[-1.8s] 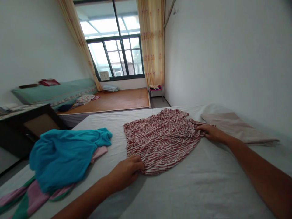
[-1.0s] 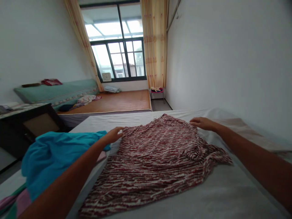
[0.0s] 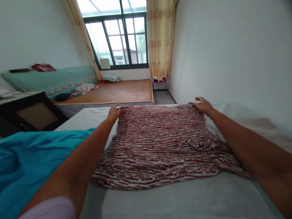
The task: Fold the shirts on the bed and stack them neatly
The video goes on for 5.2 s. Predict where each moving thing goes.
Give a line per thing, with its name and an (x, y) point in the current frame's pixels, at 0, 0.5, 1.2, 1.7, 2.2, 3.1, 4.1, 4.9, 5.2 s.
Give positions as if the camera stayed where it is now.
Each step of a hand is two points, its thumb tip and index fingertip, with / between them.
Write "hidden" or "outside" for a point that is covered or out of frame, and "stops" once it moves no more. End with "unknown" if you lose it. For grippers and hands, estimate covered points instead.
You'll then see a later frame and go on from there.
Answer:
red and white striped shirt: (161, 143) (164, 146) (160, 147) (164, 149) (164, 143) (163, 144) (163, 145) (165, 153) (161, 153)
left hand: (121, 110)/(122, 106) (129, 146)/(134, 141) (118, 137)/(120, 134) (132, 168)/(137, 151) (124, 172)/(130, 155) (123, 155)/(127, 144) (125, 115)/(123, 113) (109, 144)/(118, 140) (117, 143)/(125, 138)
right hand: (195, 102)/(194, 99) (208, 156)/(202, 149) (196, 133)/(193, 131) (223, 165)/(217, 161) (266, 166)/(256, 167) (194, 112)/(192, 110) (186, 104)/(186, 105) (214, 130)/(210, 130) (181, 137)/(180, 135)

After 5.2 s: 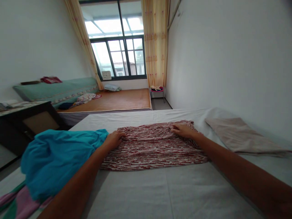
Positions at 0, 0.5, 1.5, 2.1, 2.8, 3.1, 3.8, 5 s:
red and white striped shirt: (156, 147) (156, 146) (160, 147) (161, 147) (159, 147) (158, 147) (158, 147) (162, 147)
left hand: (120, 139)/(127, 137) (119, 147)/(123, 145) (126, 150)/(128, 152) (128, 151)/(127, 152) (120, 134)/(121, 136) (123, 131)/(123, 131) (118, 157)/(123, 151) (118, 148)/(111, 153)
right hand: (171, 133)/(171, 132) (186, 137)/(181, 137) (203, 127)/(204, 130) (202, 126)/(203, 126) (188, 137)/(187, 137) (183, 139)/(181, 138) (185, 140)/(182, 138) (185, 136)/(182, 137)

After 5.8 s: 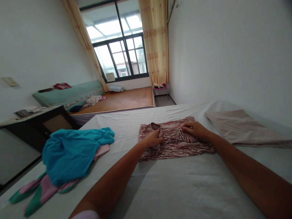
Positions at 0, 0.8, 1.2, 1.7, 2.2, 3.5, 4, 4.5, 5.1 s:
red and white striped shirt: (172, 139) (174, 138) (172, 140) (172, 139) (157, 137) (157, 138) (153, 139) (156, 139) (159, 138)
left hand: (163, 139)/(163, 135) (143, 129)/(140, 126) (145, 132)/(141, 127) (143, 134)/(143, 125) (126, 135)/(128, 129) (140, 145)/(138, 147) (139, 144)/(138, 148) (144, 147)/(143, 150) (127, 142)/(129, 130)
right hand: (183, 129)/(181, 129) (161, 163)/(156, 159) (170, 132)/(170, 135) (183, 121)/(182, 124) (183, 124)/(183, 127) (168, 132)/(168, 134) (143, 129)/(147, 132) (144, 124)/(143, 124) (136, 137)/(134, 131)

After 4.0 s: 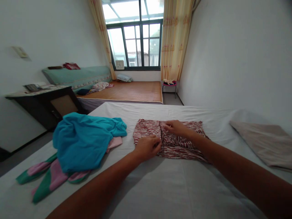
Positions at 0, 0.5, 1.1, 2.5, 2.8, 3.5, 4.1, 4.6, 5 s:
red and white striped shirt: (170, 139) (171, 139) (175, 139) (173, 139) (174, 138) (193, 142) (197, 142) stops
left hand: (161, 144)/(157, 148) (166, 148)/(162, 150) (144, 138)/(146, 126) (140, 130)/(139, 125) (144, 132)/(145, 124) (203, 131)/(203, 125) (205, 118)/(201, 113) (200, 166)/(201, 149) (202, 173)/(206, 157)
right hand: (163, 127)/(166, 131) (161, 121)/(159, 120) (152, 133)/(149, 127) (152, 155)/(148, 149) (172, 161)/(167, 160) (220, 128)/(215, 128) (227, 125)/(220, 125) (204, 137)/(200, 129) (180, 136)/(174, 129)

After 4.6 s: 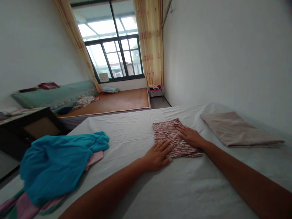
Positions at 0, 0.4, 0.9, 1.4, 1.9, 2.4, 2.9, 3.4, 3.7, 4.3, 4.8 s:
red and white striped shirt: (173, 139) (173, 139) (173, 139) (173, 139) (173, 139) (173, 140) (170, 139) (180, 137) (186, 137) (234, 127) (238, 129)
left hand: (172, 162)/(174, 147) (172, 169)/(176, 153) (171, 169)/(175, 153) stops
right hand: (178, 135)/(176, 128) (158, 139)/(153, 133) (158, 134)/(155, 128) (180, 130)/(180, 126) (178, 131)/(179, 123) (175, 136)/(175, 139) (172, 133)/(170, 130) (183, 128)/(179, 123) (189, 127)/(186, 122) (246, 122)/(243, 123) (207, 121)/(205, 117)

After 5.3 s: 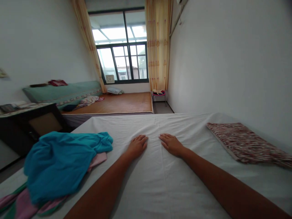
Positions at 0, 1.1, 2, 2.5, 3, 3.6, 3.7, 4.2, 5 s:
turquoise t-shirt: (63, 162) (65, 161) (105, 155) (143, 140) (150, 135) (163, 126) (160, 127) (155, 134) (161, 148)
left hand: (147, 144)/(149, 138) (114, 136)/(114, 135) (161, 147)/(165, 144) (160, 155)/(160, 153) (147, 143)/(148, 142) (132, 122)/(131, 122) (132, 122)/(131, 118) (128, 147)/(135, 134) (122, 143)/(126, 140)
right hand: (161, 143)/(158, 138) (165, 145)/(160, 140) (168, 143)/(163, 141) unknown

